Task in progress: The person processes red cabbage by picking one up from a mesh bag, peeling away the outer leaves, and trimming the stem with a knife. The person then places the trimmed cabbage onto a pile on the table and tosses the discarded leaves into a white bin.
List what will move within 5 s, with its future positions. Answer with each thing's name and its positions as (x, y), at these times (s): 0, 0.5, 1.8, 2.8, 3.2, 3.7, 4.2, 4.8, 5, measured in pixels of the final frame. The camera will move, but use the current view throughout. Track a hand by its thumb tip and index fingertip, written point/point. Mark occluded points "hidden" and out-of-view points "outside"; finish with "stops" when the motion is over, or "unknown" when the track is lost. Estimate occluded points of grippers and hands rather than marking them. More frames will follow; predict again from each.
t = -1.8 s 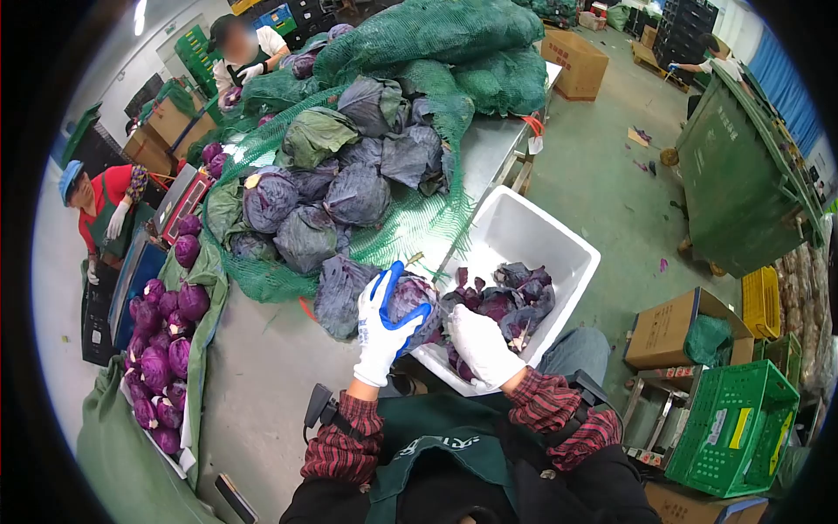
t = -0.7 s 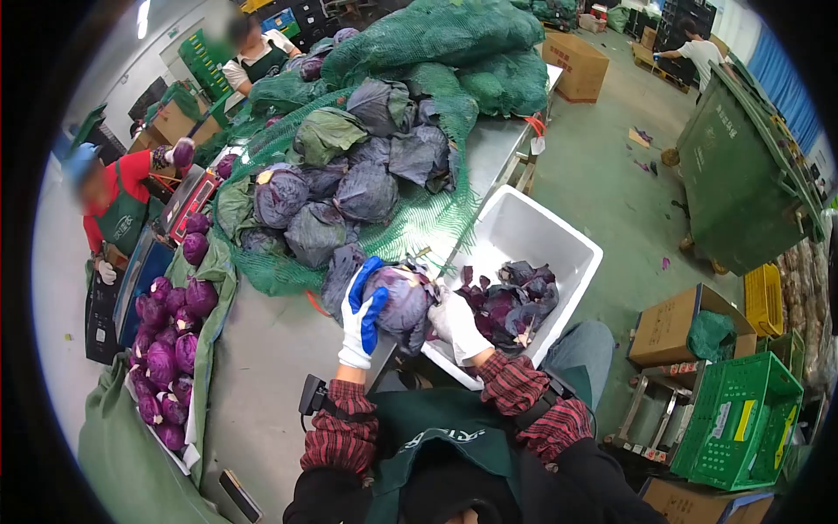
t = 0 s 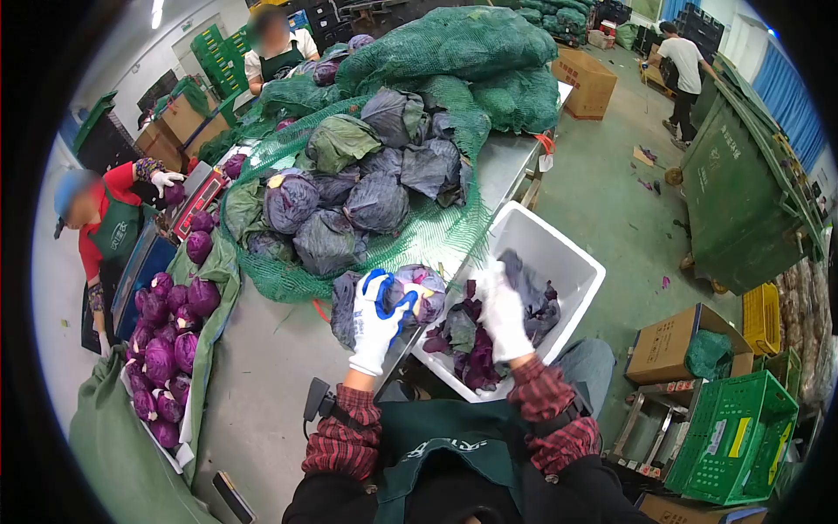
red cabbage: (411, 296) (416, 295) (390, 307) (400, 301) (402, 302) (396, 313) (399, 313) (398, 322) (388, 312)
knife: (487, 262) (441, 275) (414, 280) (434, 279) (434, 276) (443, 261) (487, 256) (470, 266) (466, 277)
left hand: (409, 296)/(391, 272) (429, 295)/(411, 267) (395, 311)/(372, 283) (407, 296)/(398, 269) (415, 291)/(398, 269) (385, 333)/(372, 303) (409, 331)/(390, 284) (410, 340)/(396, 290) (379, 309)/(365, 281)
right hand: (483, 278)/(489, 276) (436, 285)/(445, 276) (424, 310)/(422, 294) (436, 298)/(446, 274) (431, 292)/(439, 277) (435, 278)/(431, 285) (465, 270)/(478, 257) (461, 278)/(460, 278) (438, 296)/(458, 284)

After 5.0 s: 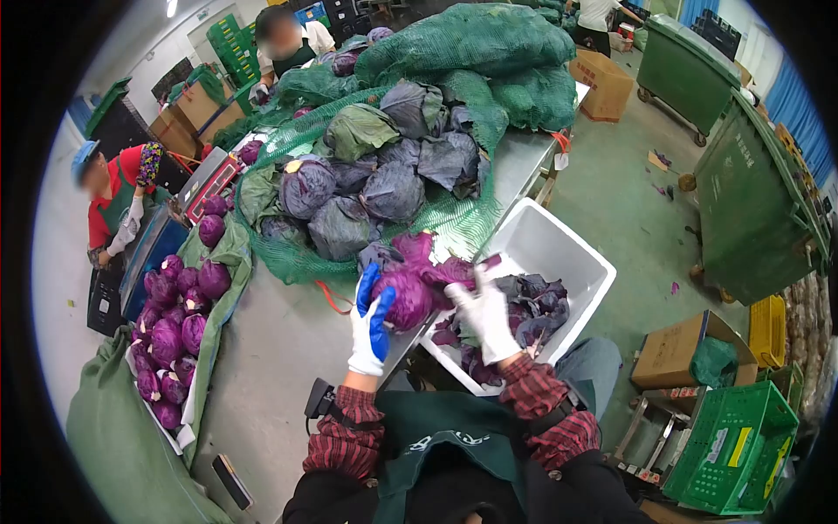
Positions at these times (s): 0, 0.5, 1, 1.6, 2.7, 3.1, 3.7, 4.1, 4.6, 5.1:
red cabbage: (401, 299) (410, 301) (414, 300) (417, 284) (422, 281) (421, 283) (422, 287) (411, 311) (404, 318) (411, 297)
knife: (479, 269) (459, 275) (457, 275) (450, 263) (456, 264) (466, 249) (452, 255) (440, 282) (481, 266) (447, 268)
left hand: (392, 295)/(378, 267) (413, 300)/(400, 269) (416, 297)/(399, 268) (428, 297)/(404, 257) (424, 293)/(414, 252) (424, 294)/(416, 253) (439, 311)/(424, 253) (421, 337)/(408, 283) (417, 339)/(389, 284) (422, 321)/(401, 265)
right hand: (451, 285)/(471, 275) (447, 303)/(449, 305) (442, 303)/(447, 300) (450, 285)/(450, 272) (448, 282)/(462, 248) (461, 258)/(457, 253) (445, 278)/(450, 276) (419, 304)/(434, 273) (465, 282)/(464, 287) (452, 293)/(452, 286)

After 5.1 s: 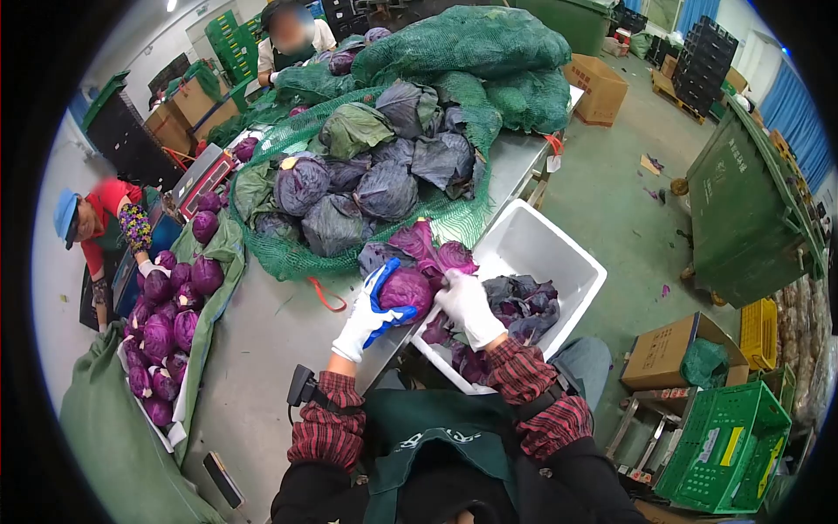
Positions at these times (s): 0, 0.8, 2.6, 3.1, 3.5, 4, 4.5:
red cabbage: (403, 293) (338, 298) (197, 322) (120, 350) (139, 316) stops
red cabbage: (301, 183) (301, 183) (301, 183) (301, 183) (301, 183) (301, 182) (282, 192)
knife: (439, 266) (433, 268) (474, 278) (490, 286) (475, 272) (536, 329) (546, 299)
large gray-purple cabbage leaf: (377, 258) (384, 283) hidden hidden hidden hidden hidden
left hand: (414, 317)/(393, 262) (306, 304)/(352, 282) (180, 330)/(198, 300) (122, 357)/(120, 353) (134, 351)/(130, 348) (283, 211)/(274, 188) (262, 185)/(264, 171)
right hand: (444, 291)/(444, 283) (431, 281)/(434, 265) (461, 301)/(462, 309) (477, 310)/(482, 316) (477, 269)/(481, 281) (534, 323)/(539, 331) (538, 320)/(535, 313)

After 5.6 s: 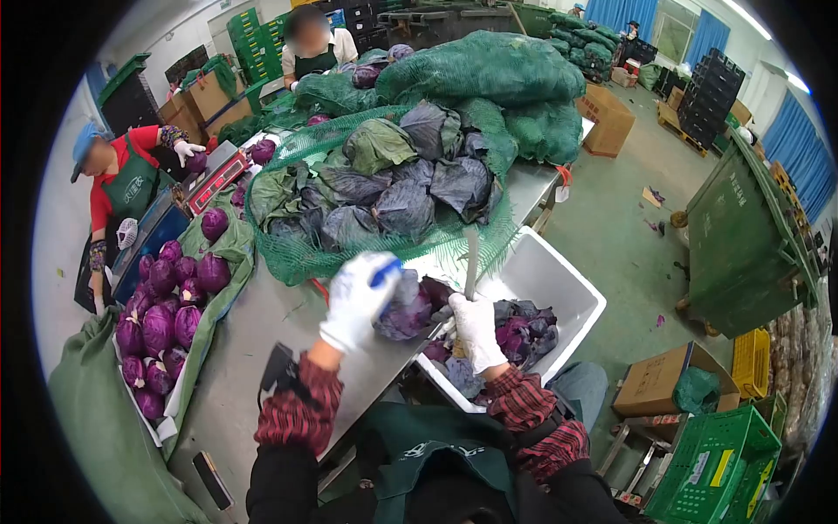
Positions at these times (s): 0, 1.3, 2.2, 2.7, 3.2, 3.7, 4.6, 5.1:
red cabbage: (397, 304) (377, 309) (410, 298) (447, 292) (413, 304) (415, 315) (421, 311) (412, 314)
knife: (471, 266) (406, 294) (445, 299) (480, 295) (487, 299) (489, 322) (447, 301) (480, 287)
left hand: (400, 273)/(392, 259) (390, 303)/(374, 273) (413, 304)/(406, 283) (462, 314)/(458, 284) (405, 309)/(400, 281) (420, 324)/(409, 304) (429, 300)/(422, 283) (410, 309)/(409, 291)
right hand: (454, 296)/(445, 303) (412, 323)/(412, 322) (443, 323)/(451, 292) (471, 312)/(472, 300) (468, 307)/(469, 313) (474, 328)/(473, 332) (444, 317)/(448, 300) (474, 297)/(486, 289)

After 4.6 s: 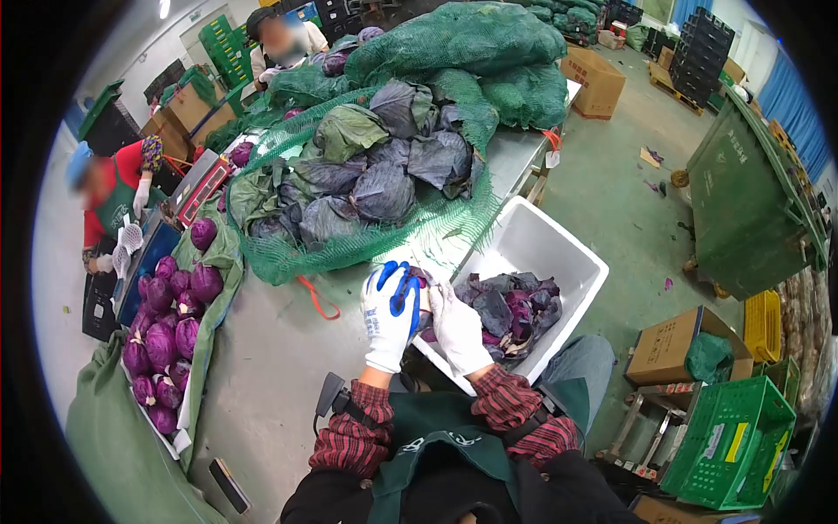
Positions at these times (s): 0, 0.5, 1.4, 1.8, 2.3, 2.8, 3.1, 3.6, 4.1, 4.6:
red cabbage: (410, 296) (399, 300) (393, 302) (387, 299) (389, 302) (396, 300) (390, 303) (392, 302) (398, 303) (394, 316)
knife: (431, 284) (467, 266) (447, 262) (452, 265) (428, 311) (424, 300) (438, 272) (420, 286) (416, 287) (457, 268)
left hand: (410, 285)/(401, 269) (391, 297)/(388, 278) (398, 303)/(379, 277) (378, 283)/(368, 267) (376, 284)/(363, 270) (393, 286)/(376, 267) (380, 289)/(369, 270) (408, 306)/(386, 274) (415, 314)/(393, 277) (395, 337)/(375, 290)
right hand: (429, 301)/(432, 283) (460, 277)/(474, 267) (452, 283)/(450, 305) (458, 287)/(453, 285) (429, 335)/(433, 310) (419, 322)/(437, 296) (436, 290)/(442, 292) (417, 297)/(428, 280) (421, 304)/(435, 290) (448, 280)/(447, 301)

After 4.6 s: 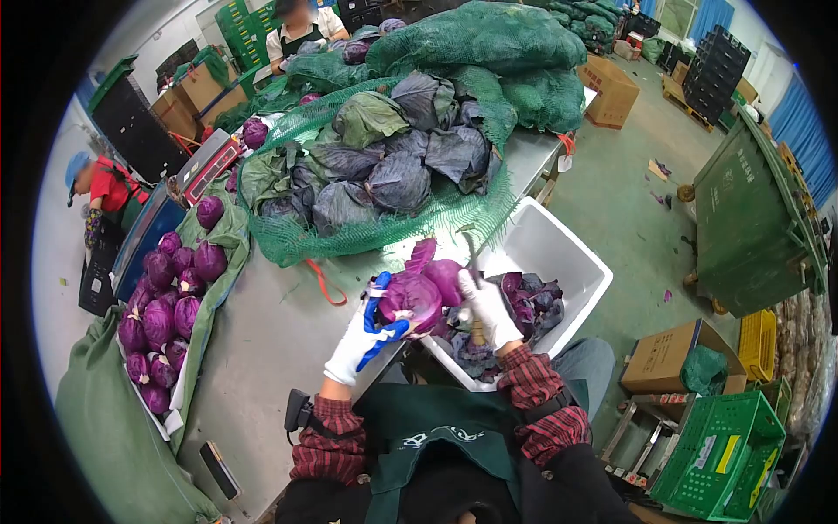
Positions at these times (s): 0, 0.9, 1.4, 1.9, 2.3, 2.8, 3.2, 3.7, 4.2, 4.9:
red cabbage: (409, 304) (419, 297) (391, 302) (387, 301) (368, 295) (293, 312) (129, 285) (137, 282) stops
red cabbage: (342, 208) (342, 208) (342, 208) (342, 208) (342, 208) (342, 208) (342, 208) (342, 208) (348, 226) (323, 304)
knife: (470, 262) (446, 264) (499, 274) (445, 287) (503, 256) (426, 270) (500, 281) (493, 289) (502, 282) (325, 270)
left hand: (406, 326)/(388, 278) (429, 311)/(415, 252) (400, 322)/(379, 276) (386, 313)/(367, 274) (351, 300)/(394, 284) (266, 313)/(301, 288) (119, 297)/(130, 276) (212, 196)/(221, 186) (354, 226)/(332, 194) (316, 298)/(303, 280)
right hand: (461, 273)/(458, 294) (425, 268)/(438, 265) (492, 274)/(495, 282) (435, 299)/(438, 304) (478, 278)/(500, 260) (411, 302)/(409, 296) (486, 298)/(485, 305) (484, 310)/(485, 298) (493, 308)/(491, 300) (312, 280)/(322, 268)

